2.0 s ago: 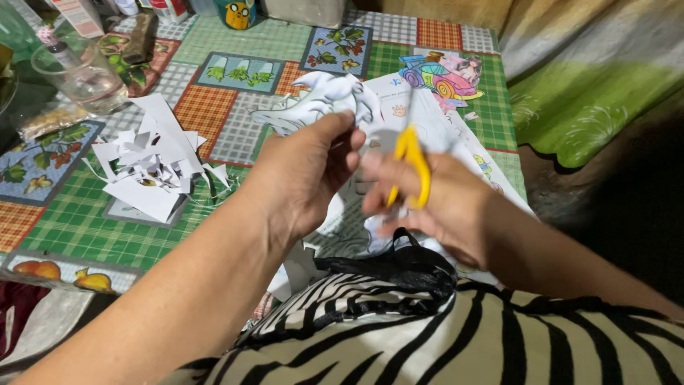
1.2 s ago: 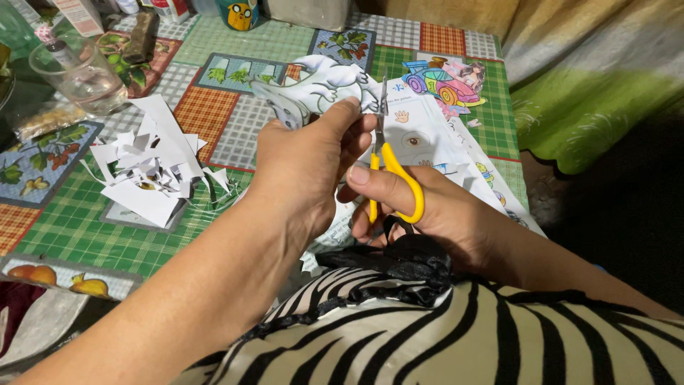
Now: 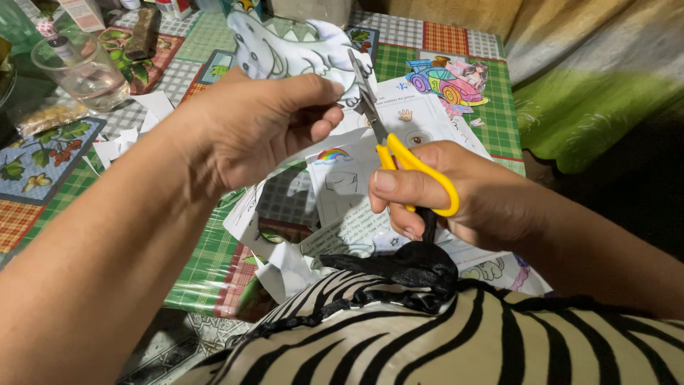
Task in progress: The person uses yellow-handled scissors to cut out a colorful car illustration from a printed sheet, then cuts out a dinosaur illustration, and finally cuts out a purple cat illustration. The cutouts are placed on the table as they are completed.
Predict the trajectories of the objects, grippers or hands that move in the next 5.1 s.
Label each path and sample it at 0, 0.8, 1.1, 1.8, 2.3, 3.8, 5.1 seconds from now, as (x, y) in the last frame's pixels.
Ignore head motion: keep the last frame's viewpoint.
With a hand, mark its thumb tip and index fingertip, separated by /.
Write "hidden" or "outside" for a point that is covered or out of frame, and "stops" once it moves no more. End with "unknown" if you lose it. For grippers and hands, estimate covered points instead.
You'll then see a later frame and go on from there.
yellow-handled scissors: (389, 148) (389, 143) (394, 159) (395, 150) (414, 136) (391, 132) (424, 144)
pale dinosaur cutout: (301, 58) (308, 52) (293, 109) (384, 81) (358, 84) (327, 50) (315, 63)
left hand: (334, 87)/(333, 95) (339, 81)/(344, 94) outside/(279, 16) (347, 72)/(339, 89) (331, 72)/(322, 79) (299, 38)/(293, 59) (301, 4)/(289, 23)
right hand: (380, 184)/(382, 210) (374, 171)/(378, 203) (387, 203)/(397, 219) (363, 156)/(371, 191) (402, 177)/(420, 201) (372, 139)/(365, 197) (450, 184)/(469, 220)

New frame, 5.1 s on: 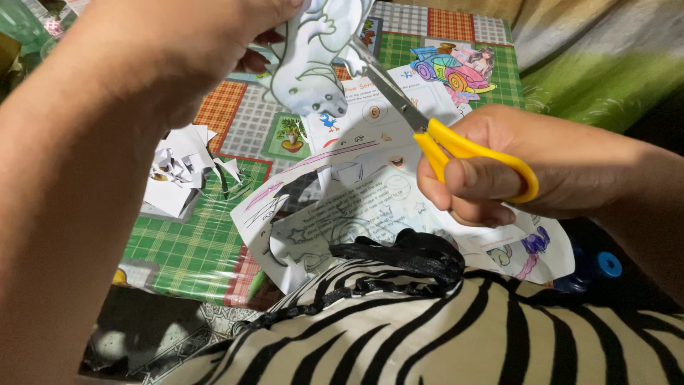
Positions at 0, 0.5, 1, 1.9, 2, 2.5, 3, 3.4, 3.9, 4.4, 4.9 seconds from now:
yellow-handled scissors: (429, 134) (419, 133) (412, 122) (418, 110) (417, 110) (413, 114) (429, 103) (415, 119) (391, 176) (393, 167) (392, 165)
pale dinosaur cutout: (317, 53) (333, 55) (344, 37) (369, 49) (369, 49) (369, 50) (362, 60) (352, 78) (342, 160) (330, 128) (380, 117)
left hand: outside/(290, 13) outside/(308, 20) (310, 18)/(299, 33) (323, 16)/(320, 35) (321, 16)/(319, 38) (323, 13)/(320, 31) (323, 22)/(317, 43) (318, 48)/(313, 65) (341, 101)/(335, 116) (336, 95)/(328, 111) (342, 89)/(343, 106)
right hand: (454, 174)/(475, 212) (442, 176)/(452, 222) (417, 150)/(410, 199) (404, 108)/(388, 178) (404, 113)/(390, 178) (400, 131)/(401, 178) (417, 118)/(408, 172) (405, 144)/(407, 189) (389, 189)/(395, 228) (395, 185)/(400, 228) (376, 177)/(382, 219)

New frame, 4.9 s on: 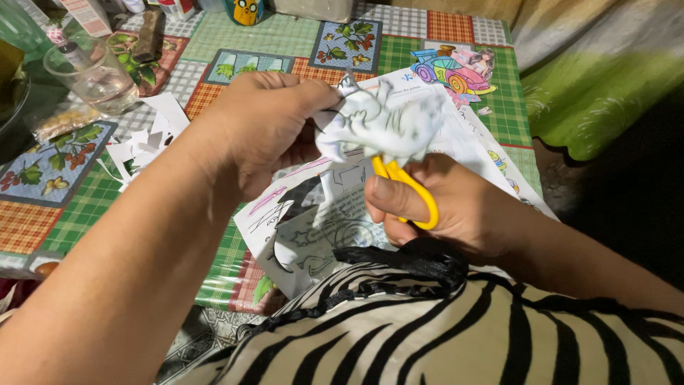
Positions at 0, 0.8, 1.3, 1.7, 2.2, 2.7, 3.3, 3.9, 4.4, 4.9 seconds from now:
yellow-handled scissors: (387, 167) (424, 154) (446, 81) (457, 83) (481, 98) (503, 57) (538, 152) (539, 191) (511, 107) (522, 166)
pale dinosaur cutout: (374, 120) (382, 110) (366, 150) (366, 121) (415, 113) (421, 46) stops
cut-up sheet with text and pink scribbles: (326, 219) (326, 219) (326, 219) (326, 219) (326, 219) (328, 214) (278, 80) (211, 80) stops
Five Senses worksheet: (444, 144) (444, 144) (444, 144) (444, 144) (444, 144) (444, 144) (444, 144) (444, 144) (366, 138) (310, 119)
white sheet with blue letters: hidden hidden hidden hidden hidden hidden hidden hidden (341, 232) (405, 173)
left hand: (335, 92)/(337, 109) (330, 81)/(321, 96) (343, 123)/(341, 131) (345, 117)/(341, 129) (298, 134)/(306, 143) (287, 240)/(233, 208) (126, 23)/(144, 23) (291, 174)/(249, 136) (269, 138)/(278, 143) (219, 99)/(228, 107)
right hand: (370, 179)/(378, 221) (393, 166)/(401, 191) (402, 135)/(402, 112) (406, 118)/(406, 119) (444, 141)/(441, 139) (473, 87)/(474, 100) (492, 173)/(489, 171) (498, 210)/(526, 190) (459, 139)/(463, 138) (492, 208)/(495, 186)

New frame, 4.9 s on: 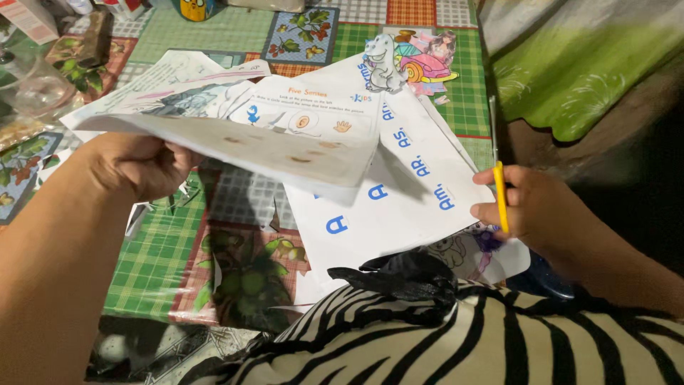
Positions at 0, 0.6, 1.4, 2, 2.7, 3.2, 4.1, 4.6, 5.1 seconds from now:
yellow-handled scissors: (498, 171) (543, 176) (553, 120) (563, 62) (451, 150) (413, 222) (397, 209) (403, 212) (390, 200)
Five Senses worksheet: (283, 134) (326, 174) (325, 149) (332, 219) stops
white sheet with blue letters: (385, 182) (437, 181) (433, 166) (427, 173) stops
Gabby's Dollhouse coloring page: (470, 246) (481, 224) (575, 112) (394, 129) (329, 134) (300, 121) (304, 117) (309, 122) (306, 126)
left hand: (188, 117)/(198, 126) (298, 186)/(259, 141) (434, 230)/(409, 179) (323, 139)/(326, 155) (356, 167)/(379, 195) (344, 166)/(345, 168) (349, 168)/(348, 165) (364, 179)/(351, 162) (364, 189)/(351, 169)
right hand: (471, 215)/(474, 191) (520, 223)/(521, 213) (555, 82)/(536, 70) (503, 73)/(497, 69) (407, 166)/(408, 162) (403, 238)/(391, 254) (390, 223)/(379, 253) (410, 214)/(386, 263) (385, 199)/(382, 249)

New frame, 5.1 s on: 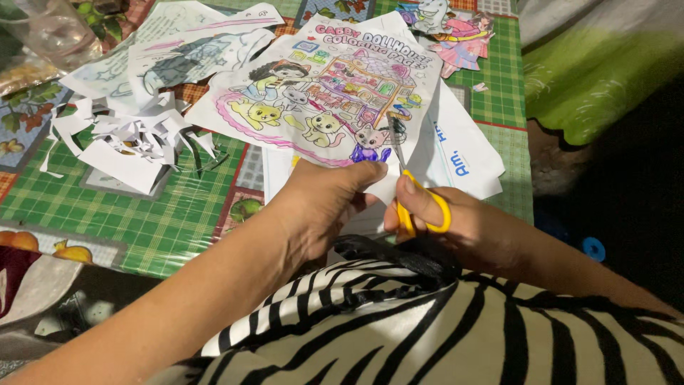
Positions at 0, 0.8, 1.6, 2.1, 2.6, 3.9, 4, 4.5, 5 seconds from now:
yellow-handled scissors: (407, 182) (426, 177) (406, 172) (403, 204) (416, 137) (411, 140) (407, 145) (401, 143) (394, 156)
Gabby's Dollhouse coloring page: (326, 94) (361, 91) (350, 95) (364, 102) (371, 113) (407, 149) (413, 154) (436, 180) (442, 186)
left hand: (381, 168)/(367, 146) (363, 163)/(360, 153) (332, 159)/(339, 166) (304, 164)/(304, 124) (307, 156)/(309, 115) (314, 164)/(335, 109) (321, 167)/(343, 111) (330, 165)/(351, 111) (321, 177)/(334, 112)
right hand: (404, 180)/(392, 232) (433, 186)/(443, 232) (425, 173)/(423, 226) (421, 222)/(413, 239) (444, 128)/(432, 185) (466, 132)/(443, 183) (463, 135)/(438, 185) (444, 155)/(436, 185) (427, 177)/(424, 199)

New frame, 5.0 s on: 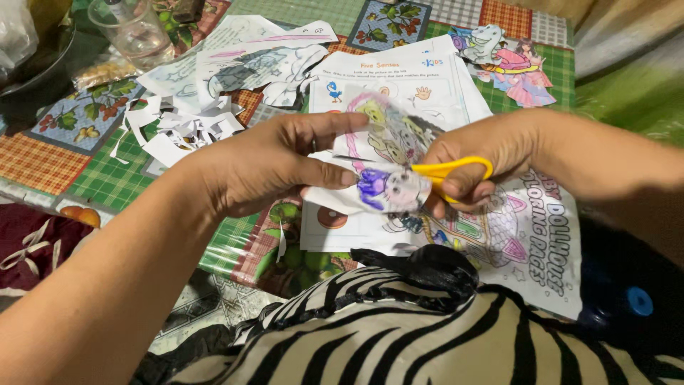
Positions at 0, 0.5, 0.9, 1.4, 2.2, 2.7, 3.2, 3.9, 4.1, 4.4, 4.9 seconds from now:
yellow-handled scissors: (419, 170) (438, 125) (430, 135) (521, 71) (472, 147) (471, 129) (468, 121) (469, 147) (473, 153) (472, 149) (474, 132)
Gabby's Dollhouse coloring page: (460, 198) (431, 177) stops
purple cat cutout: (383, 189) (372, 157) (401, 195) (427, 127) (442, 64) (456, 35) (446, 36) (432, 43) (431, 50) (434, 52) (446, 56)
left hand: (347, 182)/(365, 123) (355, 162)/(339, 130) (402, 181)/(388, 183) (410, 128)/(407, 133) (430, 78)/(413, 81) (430, 52)/(416, 54) (424, 46)/(414, 63) (406, 51)/(397, 63) (407, 51)/(397, 62) (414, 40)/(395, 52) (420, 59)/(398, 72)
right hand: (449, 193)/(446, 215) (400, 158)/(393, 158) (407, 178)/(401, 155) (474, 113)/(462, 107) (472, 181)/(424, 193) (468, 159)/(422, 177) (447, 145)/(425, 189) (448, 190)/(464, 229) (456, 201)/(465, 233) (451, 189)/(462, 229) (457, 172)/(441, 201)

